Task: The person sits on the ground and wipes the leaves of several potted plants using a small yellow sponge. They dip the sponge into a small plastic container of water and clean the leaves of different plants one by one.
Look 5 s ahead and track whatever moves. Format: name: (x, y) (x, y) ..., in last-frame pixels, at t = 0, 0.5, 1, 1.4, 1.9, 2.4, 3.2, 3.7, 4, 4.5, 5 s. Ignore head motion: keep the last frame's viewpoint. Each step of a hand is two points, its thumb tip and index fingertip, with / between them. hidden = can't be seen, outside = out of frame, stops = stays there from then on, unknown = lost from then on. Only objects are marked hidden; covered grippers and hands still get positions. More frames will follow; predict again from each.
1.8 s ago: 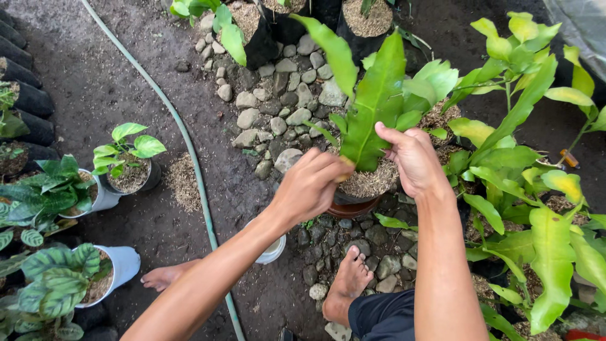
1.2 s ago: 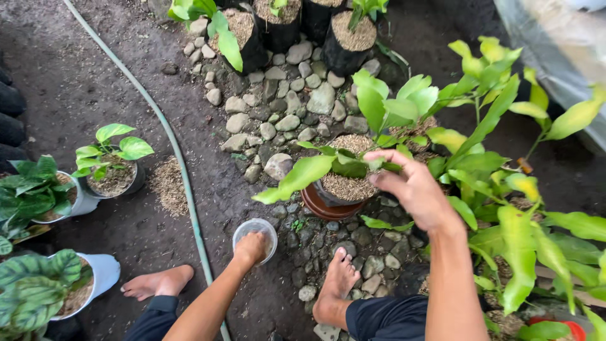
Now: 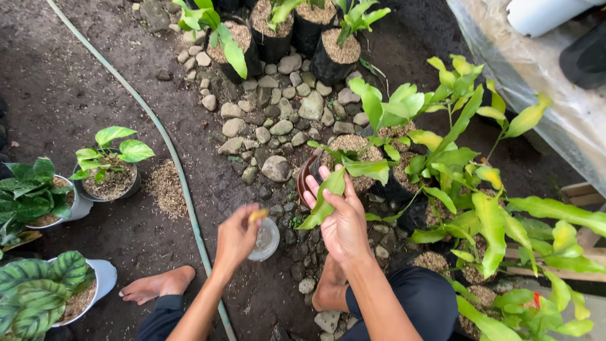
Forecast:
small yellow sponge: (258, 215) (346, 182) (303, 209) (273, 228) hidden hidden (354, 129) (356, 120) (347, 121) (328, 121) (301, 176)
left hand: (258, 219)/(257, 204) (337, 204)/(345, 190) (314, 240)/(328, 222) (265, 238)/(275, 222) (261, 245)/(264, 237) (262, 241)/(266, 235) (363, 131)/(354, 124) (361, 129)/(350, 117) (358, 129)/(350, 117) (340, 123)/(329, 112) (307, 174)/(300, 165)
right hand: (327, 193)/(337, 166) (355, 196)/(335, 171) (337, 186)/(335, 161) (340, 180)/(344, 159) (324, 196)/(328, 164) (349, 124)/(354, 106) (363, 120)/(370, 122) (374, 113)/(377, 115) (371, 127)/(358, 99) (368, 119)/(370, 110) (397, 137)/(423, 65)

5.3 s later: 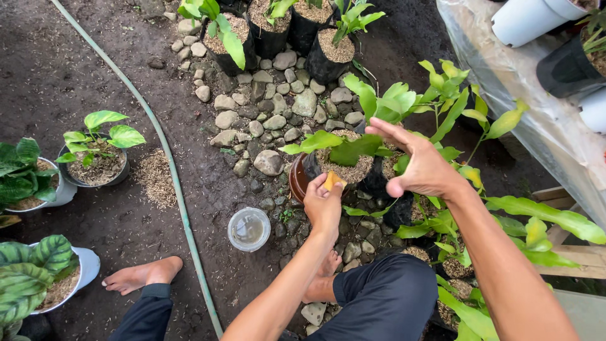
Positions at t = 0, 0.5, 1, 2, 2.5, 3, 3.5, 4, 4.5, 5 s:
small yellow sponge: (332, 181) (340, 158) (338, 157) (359, 149) (376, 140) (360, 133) (364, 132) (312, 209) (263, 171) (304, 139)
long-leaved plant in black polybag: (342, 161) (342, 161) (342, 161) (342, 161) (342, 161) (342, 161) (342, 161) (342, 161) (342, 161) (352, 153)
left hand: (337, 182)/(327, 174) (350, 155)/(337, 150) (346, 154)/(333, 146) (370, 150)/(358, 141) (383, 146)/(371, 134) (371, 132)/(360, 123) (374, 134)/(361, 120) (308, 216)/(313, 201) (267, 176)/(263, 165) (306, 140)/(307, 133)
right hand: (375, 196)/(368, 121) (364, 133)/(362, 128) (374, 123)/(369, 132) (373, 126)/(377, 150) (381, 124)/(375, 146) (381, 130)/(371, 117) (388, 114)/(371, 111) (458, 130)/(436, 136) (373, 189)/(364, 191) (378, 191)/(357, 190)

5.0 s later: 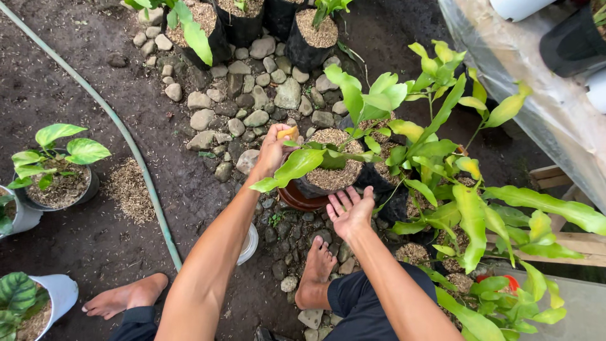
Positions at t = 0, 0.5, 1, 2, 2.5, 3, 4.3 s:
small yellow sponge: (287, 134) (287, 168) (296, 183) (275, 205) (264, 217) (360, 147) (351, 158)
long-leaved plant in black polybag: (331, 164) (330, 160) (332, 161) (323, 144) stops
left hand: (288, 135)/(289, 128) (287, 171)/(287, 162) (296, 185)/(294, 176) (241, 236)/(242, 231) (267, 221)/(264, 210) (355, 149)/(362, 144) (346, 164)/(348, 154)
right hand: (370, 186)/(349, 185) (375, 160)/(361, 163) (384, 156)/(381, 150) (337, 175)/(346, 164) (358, 159)/(350, 163) (365, 160)/(354, 156) (365, 158)/(351, 158)

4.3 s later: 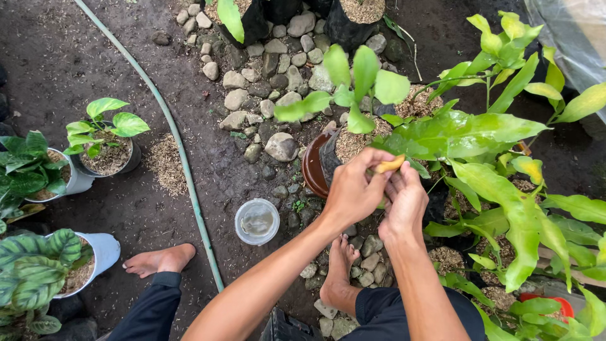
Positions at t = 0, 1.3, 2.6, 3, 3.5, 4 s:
small yellow sponge: (389, 165) (345, 143) hidden (364, 150) (369, 154) (346, 169)
left hand: (382, 172)/(386, 160) (346, 144)/(340, 135) (365, 142)/(364, 152) (367, 149)/(364, 157) (371, 156)/(364, 152) (348, 175)/(347, 158)

